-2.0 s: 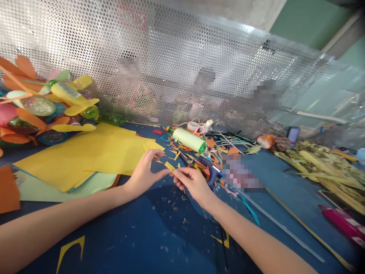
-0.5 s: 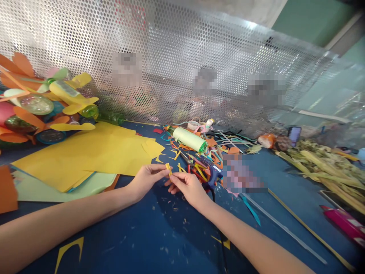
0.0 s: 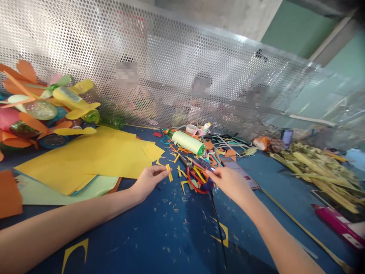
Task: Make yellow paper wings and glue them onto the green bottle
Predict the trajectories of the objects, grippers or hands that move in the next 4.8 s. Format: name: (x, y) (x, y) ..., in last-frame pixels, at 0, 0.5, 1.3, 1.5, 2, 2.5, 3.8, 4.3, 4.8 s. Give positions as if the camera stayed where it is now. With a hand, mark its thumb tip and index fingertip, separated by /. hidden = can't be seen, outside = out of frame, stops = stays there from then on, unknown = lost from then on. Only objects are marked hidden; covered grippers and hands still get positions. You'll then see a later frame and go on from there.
blue hot glue gun: (208, 168) (212, 172) (219, 175) (217, 177) (195, 172) (194, 175) (194, 177) stops
right hand: (208, 172)/(217, 184) (207, 178)/(214, 190) (215, 184)/(213, 182) (209, 180)/(205, 180) (188, 176)/(184, 178) (187, 181)/(188, 190) (187, 182)/(191, 192) (187, 184)/(192, 195) (188, 183)/(194, 195)

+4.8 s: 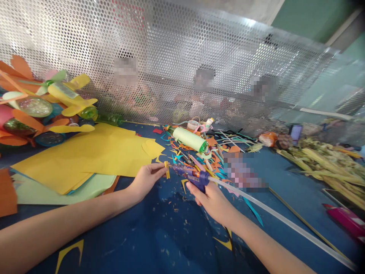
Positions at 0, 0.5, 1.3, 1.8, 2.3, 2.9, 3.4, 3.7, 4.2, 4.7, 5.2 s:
narrow folded yellow paper strip: (167, 170) (165, 167) (162, 164) (164, 166) (163, 165) (164, 166) (164, 167) (164, 167) (164, 167) (170, 172) (178, 183)
blue hot glue gun: (195, 177) (193, 179) (193, 180) (193, 179) (195, 178) (204, 175) (210, 167) (211, 170) (216, 172) stops
left hand: (169, 169)/(173, 167) (166, 167)/(169, 166) (164, 164)/(167, 164) (166, 165)/(169, 164) (165, 165)/(167, 165) (166, 165)/(168, 165) (166, 166)/(168, 165) (166, 166)/(168, 165) (166, 167)/(168, 167) (171, 171)/(174, 171) (179, 183)/(183, 182)
right hand: (189, 183)/(195, 195) (187, 186)/(191, 196) (187, 187)/(196, 199) (187, 187)/(193, 198) (188, 185)/(195, 197) (210, 165)/(200, 177) (210, 160)/(207, 169) (208, 165)/(210, 175) (199, 179)/(204, 180) (188, 184)/(188, 179) (178, 195)/(182, 191)

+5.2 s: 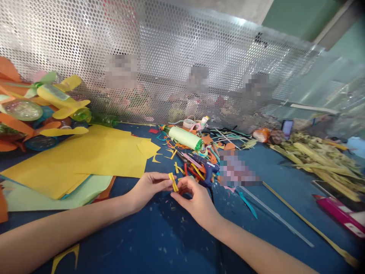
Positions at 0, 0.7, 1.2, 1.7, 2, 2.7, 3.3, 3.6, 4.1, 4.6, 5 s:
left hand: (174, 182)/(178, 180) (175, 184)/(177, 182) (173, 181)/(173, 179) (174, 185)/(175, 183) (174, 184)/(175, 182) (175, 184)/(176, 183) (172, 177)/(171, 176) (169, 173)/(171, 172) (171, 179)/(172, 176) stops
right hand: (174, 193)/(177, 189) (175, 192)/(177, 191) (177, 190)/(178, 189) (177, 189)/(178, 189) (178, 189)/(178, 190) (179, 189)/(175, 185) (181, 185)/(178, 186) (180, 184)/(178, 185) (177, 186)/(176, 186) (176, 187)/(177, 187) (179, 185)/(178, 187)

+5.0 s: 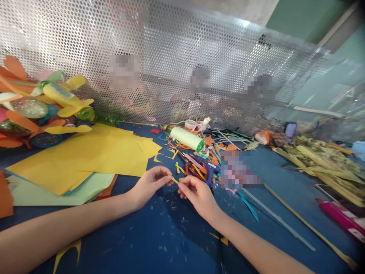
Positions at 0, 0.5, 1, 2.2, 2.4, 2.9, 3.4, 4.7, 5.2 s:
narrow folded yellow paper strip: (175, 180) (176, 179) (177, 182) (173, 180) (174, 180) (173, 180) (173, 182) (170, 185) (168, 189)
yellow paper wing: (150, 147) (150, 147) (150, 147) (150, 147) (150, 147) (150, 147) (152, 149) (164, 209) (164, 211)
left hand: (172, 176)/(172, 176) (171, 177)/(171, 175) (173, 181)/(174, 177) (157, 152)/(160, 150) (154, 152)/(158, 148) (151, 140)/(153, 142) (155, 150)/(157, 147) (164, 194)/(165, 188) (161, 196)/(167, 188)
right hand: (180, 185)/(179, 187) (182, 183)/(181, 183) (180, 186)/(178, 180) (178, 185)/(177, 183) (179, 185)/(177, 184) (178, 186)/(177, 184) (179, 187)/(177, 185) (179, 189)/(176, 188) (176, 193)/(173, 194)

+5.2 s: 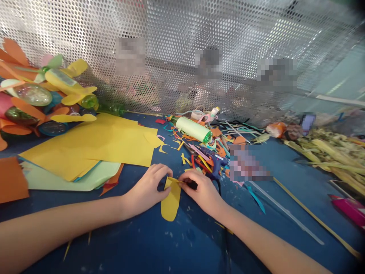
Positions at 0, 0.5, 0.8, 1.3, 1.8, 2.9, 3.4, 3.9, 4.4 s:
narrow folded yellow paper strip: (174, 180) (174, 180) (174, 181) (174, 180) (174, 181) (174, 179) (173, 172) (172, 171) (174, 167)
red and yellow scissors: (201, 163) (201, 163) (201, 163) (201, 163) (201, 163) (201, 163) (201, 160) (206, 156) (195, 154)
left hand: (167, 185)/(173, 179) (168, 186)/(174, 179) (168, 185)/(175, 180) (169, 185)/(175, 179) (167, 179)/(172, 181) (169, 177)/(174, 179) (167, 173)/(172, 174) (166, 173)/(171, 173) (171, 171)/(174, 172)
right hand: (182, 183)/(179, 184) (182, 182)/(177, 179) (186, 177)/(180, 175) (185, 182)/(181, 183) (184, 183)/(181, 183) (197, 167)/(202, 172) (197, 165)/(204, 170) (210, 158)/(209, 160) (213, 157)/(206, 165)

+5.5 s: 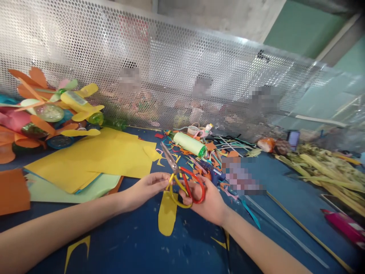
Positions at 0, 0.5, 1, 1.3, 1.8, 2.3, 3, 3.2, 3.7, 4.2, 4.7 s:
narrow folded yellow paper strip: (170, 179) (167, 167) (171, 167) (171, 170) (171, 171) (170, 168) (162, 169) (171, 163) (171, 164) (171, 166) (170, 169)
red and yellow scissors: (181, 178) (196, 180) (194, 192) (193, 193) (193, 194) (191, 189) (203, 177) (204, 175) (208, 176) (206, 176) (201, 184)
left hand: (170, 180)/(172, 184) (167, 170)/(166, 173) (168, 170)/(168, 174) (168, 171)/(169, 175) (169, 173)/(170, 175) (167, 170)/(167, 173) (166, 169)/(165, 168) (172, 166)/(171, 166) (179, 160)/(178, 159) (183, 158)/(181, 159) (177, 166)/(177, 163)
right hand: (198, 174)/(181, 185) (194, 186)/(192, 195) (186, 203)/(190, 203) (185, 203)/(191, 202) (185, 204)/(195, 203) (185, 194)/(197, 201) (211, 170)/(197, 185) (211, 169)/(197, 186) (209, 168)/(198, 186) (211, 169)/(196, 186) (194, 185)/(197, 196)

